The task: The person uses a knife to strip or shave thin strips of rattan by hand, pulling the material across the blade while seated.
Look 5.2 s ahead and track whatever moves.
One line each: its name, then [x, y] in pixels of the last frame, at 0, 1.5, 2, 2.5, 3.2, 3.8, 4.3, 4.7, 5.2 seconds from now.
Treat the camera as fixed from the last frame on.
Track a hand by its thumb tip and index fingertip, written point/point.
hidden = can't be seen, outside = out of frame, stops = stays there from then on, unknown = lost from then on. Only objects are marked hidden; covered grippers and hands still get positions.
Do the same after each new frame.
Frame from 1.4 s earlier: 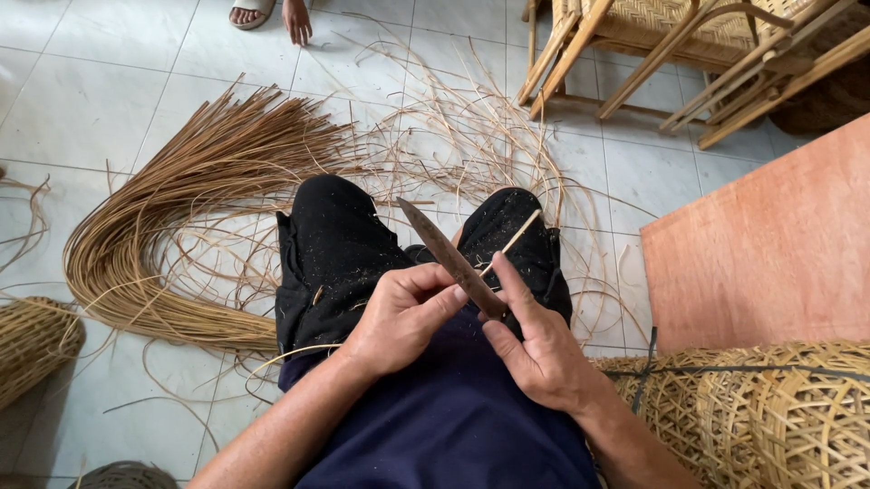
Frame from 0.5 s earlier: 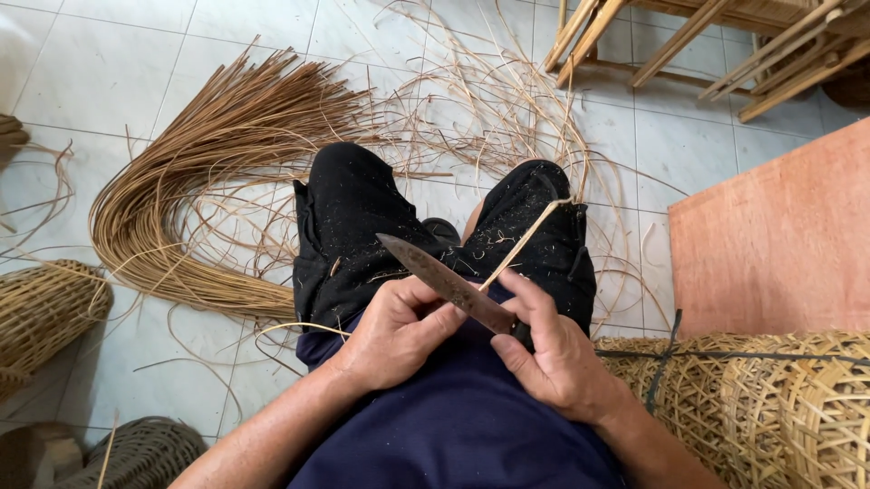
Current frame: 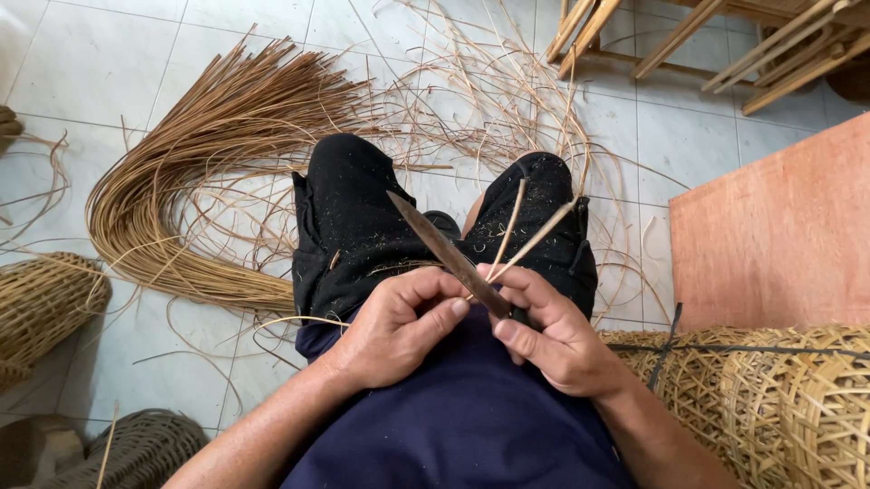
knife with black handle: [462, 270] [514, 282] [538, 384] stops
long thin rattan strip: [472, 296] [431, 221] [484, 258] [502, 227] [503, 219] [517, 274] [507, 255] [490, 271] [471, 273]
left hand: [469, 302]/[477, 308] [420, 235]/[426, 227] [468, 276]/[479, 263] [439, 252]/[444, 244] [437, 232]/[462, 219] [494, 280]/[512, 274] [489, 254]/[485, 247] [500, 313]/[475, 273] [466, 289]/[458, 297]
right hand: [503, 328]/[480, 271] [543, 313]/[536, 281] [527, 265]/[513, 225] [599, 218]/[582, 219] [583, 230]/[562, 223] [549, 283]/[534, 281] [548, 269]/[526, 268] [513, 282]/[498, 274] [481, 290]/[470, 289]

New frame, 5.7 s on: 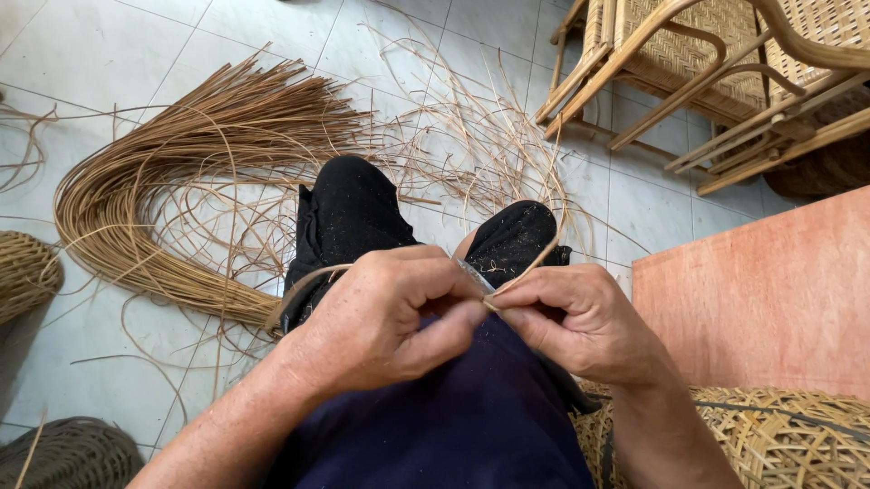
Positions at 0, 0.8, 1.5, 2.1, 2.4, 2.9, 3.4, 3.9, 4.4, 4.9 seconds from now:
long thin rattan strip: [488, 302] [487, 295] [485, 277] [479, 293] [485, 291] [486, 289] [494, 293] [483, 292] [482, 291] [478, 283]
left hand: [478, 308]/[485, 308] [485, 306]/[479, 299] [476, 282]/[473, 290] [463, 285]/[458, 297] [475, 290]/[474, 288] [480, 289]/[490, 286] [494, 307]/[502, 303] [478, 297]/[485, 294] [477, 300]/[481, 299] [466, 293]/[473, 288]
right hand: [501, 314]/[489, 308] [497, 308]/[489, 309] [492, 288]/[481, 295] [498, 286]/[484, 295] [497, 284]/[488, 296] [494, 281]/[503, 294] [502, 296]/[506, 313] [493, 298]/[491, 312] [484, 283]/[490, 307] [492, 290]/[492, 298]

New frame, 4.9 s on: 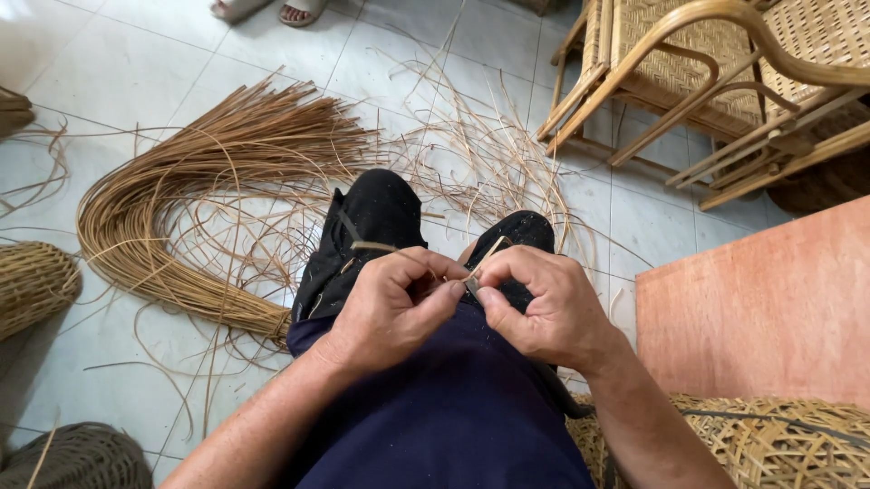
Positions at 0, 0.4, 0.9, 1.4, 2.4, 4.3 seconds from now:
knife with black handle: [551, 380] [551, 380] [551, 380] [551, 380] [496, 310] [514, 333]
long thin rattan strip: [468, 278] [470, 273] [473, 272] [462, 268] [395, 246] [450, 231]
left hand: [457, 288]/[464, 284] [463, 281]/[470, 279] [471, 269]/[474, 268] [450, 270]/[456, 268] [383, 251]/[387, 246] [146, 312]/[140, 235]
right hand: [480, 285]/[480, 292] [477, 268]/[471, 279] [479, 270]/[473, 278] [481, 269]/[472, 278] [503, 330]/[496, 297] [584, 294]/[565, 298]

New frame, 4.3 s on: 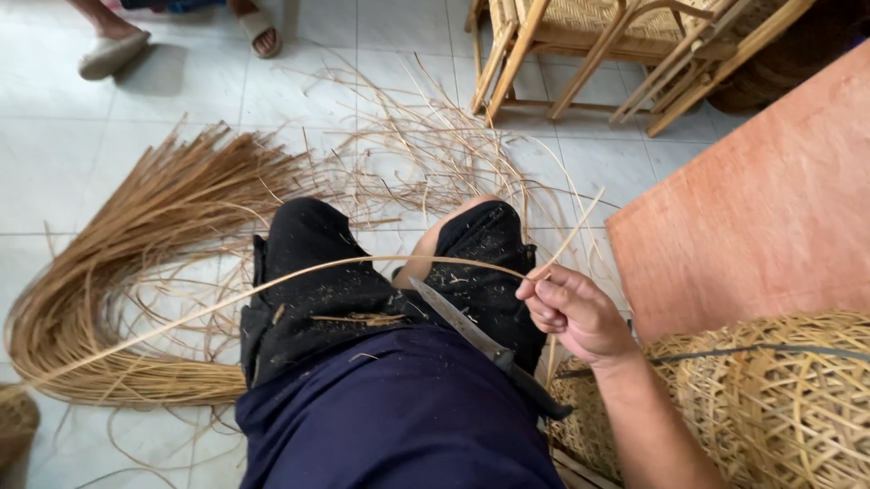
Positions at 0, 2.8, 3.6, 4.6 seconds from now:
long thin rattan strip: [381, 258] [389, 225] [421, 284] [393, 296]
right hand: [538, 287]/[520, 296] [567, 221]/[556, 212] [445, 282]/[423, 283] [402, 299]/[386, 297]

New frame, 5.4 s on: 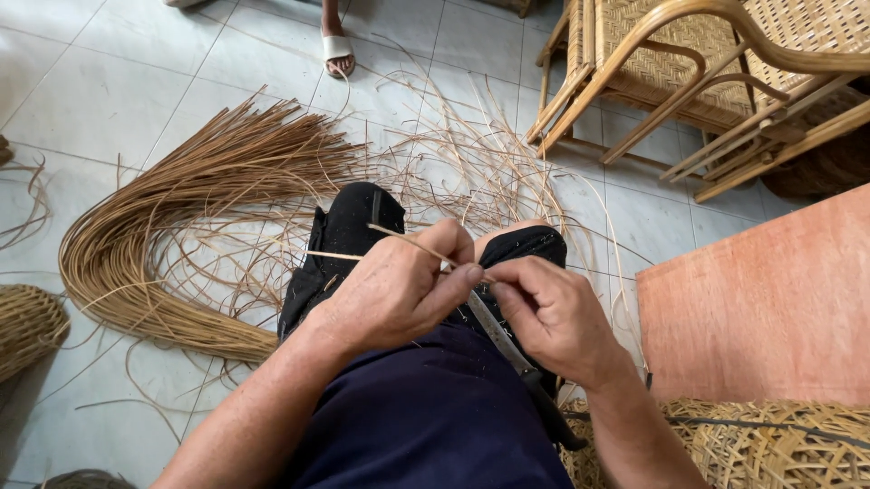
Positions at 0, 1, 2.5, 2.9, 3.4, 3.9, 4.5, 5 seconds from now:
long thin rattan strip: [478, 276] [480, 255] [473, 240] [518, 234] [486, 247] [474, 250] [476, 254] [479, 260]
left hand: [478, 276]/[462, 263] [439, 239]/[432, 246] [456, 198]/[447, 206] [527, 237]/[509, 241] [473, 207]/[478, 232] [501, 256]/[488, 231] [490, 233]/[483, 232] [497, 258]/[483, 243]
right hand: [495, 281]/[482, 279] [546, 261]/[540, 259] [529, 258]/[517, 248] [522, 251]/[504, 265] [519, 255]/[495, 259] [512, 266]/[493, 270] [489, 273]/[475, 275] [500, 268]/[479, 271]

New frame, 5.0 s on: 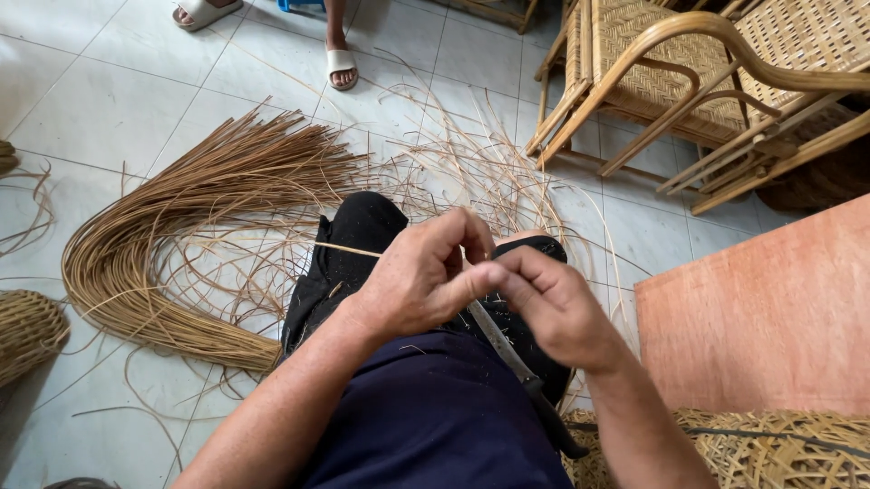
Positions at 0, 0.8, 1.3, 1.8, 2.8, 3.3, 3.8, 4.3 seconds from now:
long thin rattan strip: [483, 268] [502, 276] [449, 268] [428, 263] [448, 289] [512, 273] [490, 259] [459, 264]
left hand: [500, 265]/[487, 251] [497, 273]/[499, 267] [381, 274]/[379, 274] [296, 271]/[285, 266] [367, 300]/[367, 270] [510, 280]/[518, 276] [524, 257]/[526, 255] [512, 253]/[514, 259]
right hand: [503, 275]/[483, 278] [516, 278]/[500, 276] [664, 277]/[642, 279] [775, 272]/[759, 273] [601, 304]/[599, 299] [565, 274]/[560, 271] [638, 230]/[640, 217] [534, 419]/[537, 374]

